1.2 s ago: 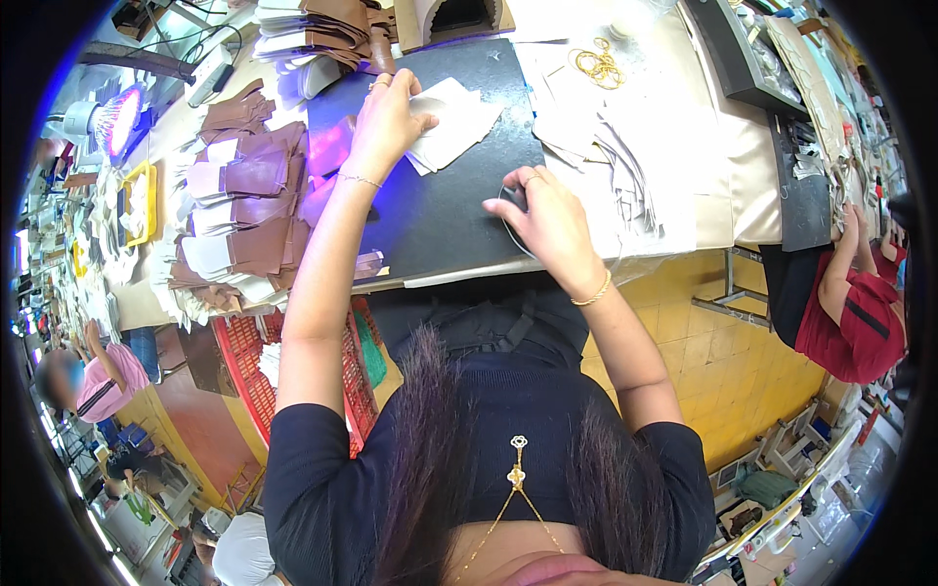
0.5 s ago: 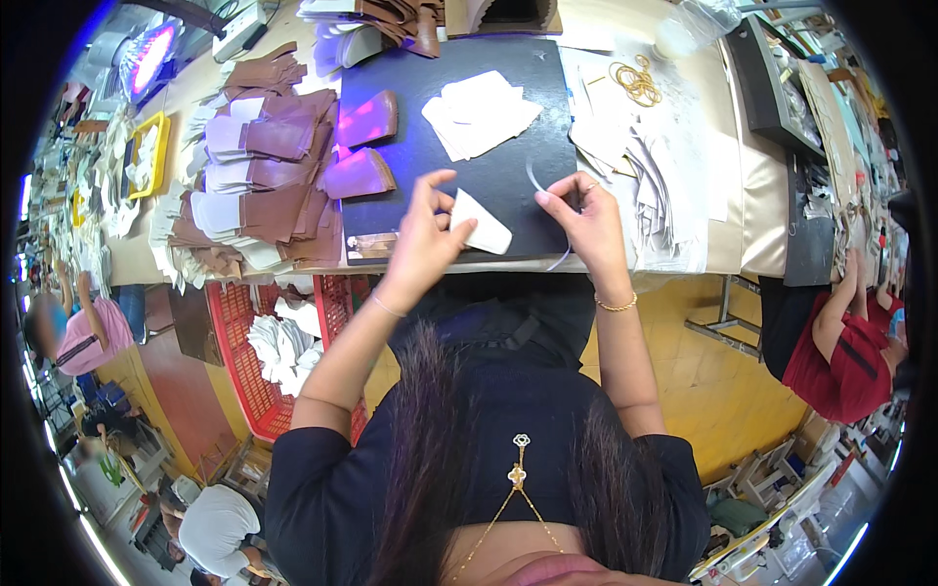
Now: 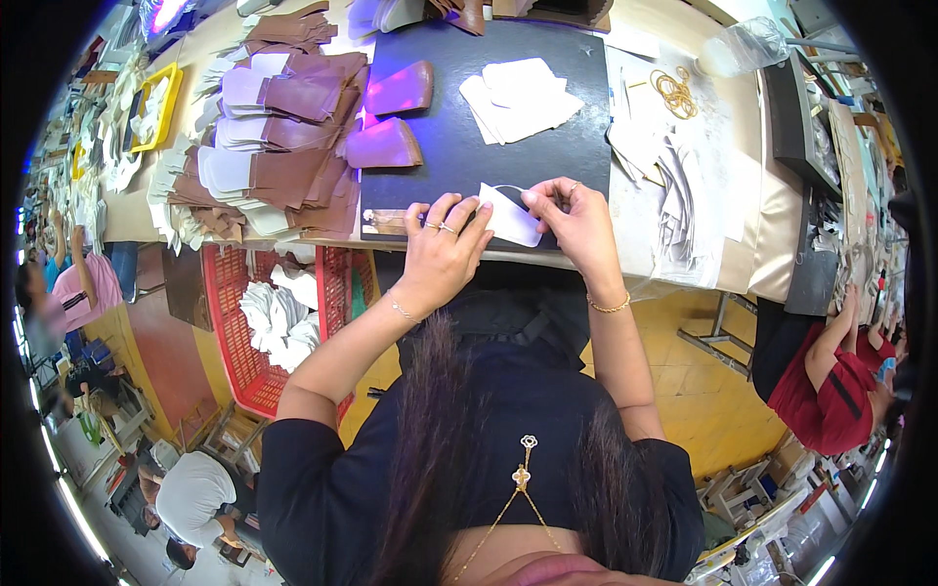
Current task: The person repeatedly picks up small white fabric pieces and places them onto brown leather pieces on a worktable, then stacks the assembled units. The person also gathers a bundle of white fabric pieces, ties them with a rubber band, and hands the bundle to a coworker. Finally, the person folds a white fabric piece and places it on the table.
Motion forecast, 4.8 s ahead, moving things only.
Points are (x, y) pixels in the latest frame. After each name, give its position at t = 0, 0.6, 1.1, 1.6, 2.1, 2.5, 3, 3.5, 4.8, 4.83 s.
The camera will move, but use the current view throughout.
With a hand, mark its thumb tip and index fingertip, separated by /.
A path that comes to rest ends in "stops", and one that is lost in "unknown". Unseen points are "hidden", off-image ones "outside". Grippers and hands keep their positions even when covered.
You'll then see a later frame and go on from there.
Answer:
small white fabric piece: (509, 218) (505, 217) (502, 217) (514, 220) (514, 221) (537, 240) (538, 236) (536, 239) (536, 248) (535, 248)
thin white strip: (522, 192) (510, 199) (504, 198) (517, 204) (517, 205) hidden hidden hidden hidden hidden
left hand: (485, 235)/(487, 209) (492, 237)/(489, 212) (491, 236)/(489, 210) (491, 235)/(495, 193) (491, 233)/(501, 198) (521, 238)/(535, 221) (519, 239)/(533, 219) (513, 235)/(531, 221) (525, 238)/(538, 219) (525, 237)/(539, 217)
right hand: (524, 194)/(530, 202) (509, 196)/(519, 212) (513, 196)/(522, 215) (548, 213)/(560, 223) (544, 218)/(559, 223) (545, 204)/(555, 194) (580, 226)/(563, 207) (582, 229)/(568, 205) (550, 244)/(551, 223) (550, 243)/(551, 221)

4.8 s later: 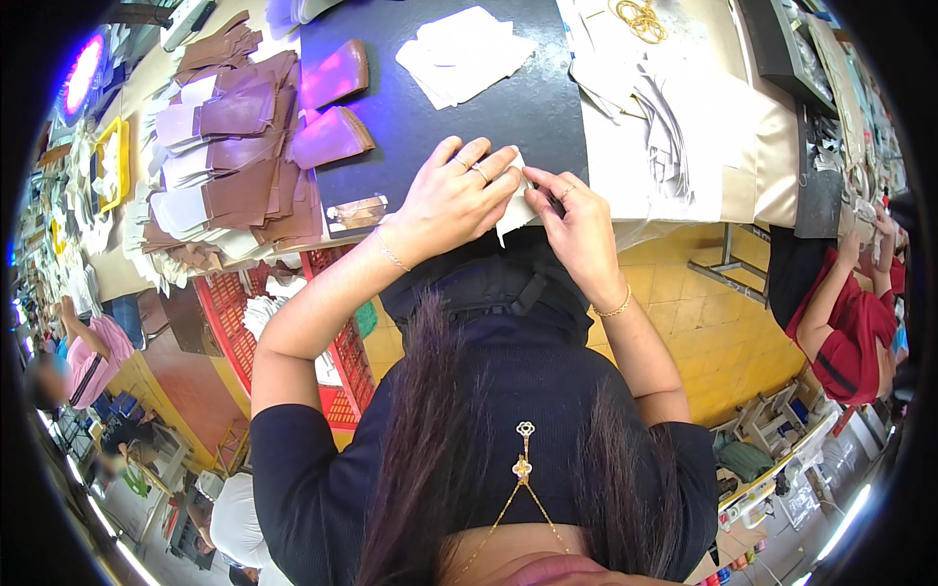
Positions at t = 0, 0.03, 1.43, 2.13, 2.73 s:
small white fabric piece: (516, 204) (516, 204) (519, 194) (494, 168) (486, 166)
left hand: (503, 195)/(512, 172) (502, 194)/(512, 170) (504, 189)/(520, 158) (480, 166)/(477, 130) (475, 167)/(462, 133)
right hand: (530, 197)/(528, 174) (531, 196)/(528, 172) (550, 210)/(551, 205) (556, 203)/(529, 165) (531, 174)/(527, 154)

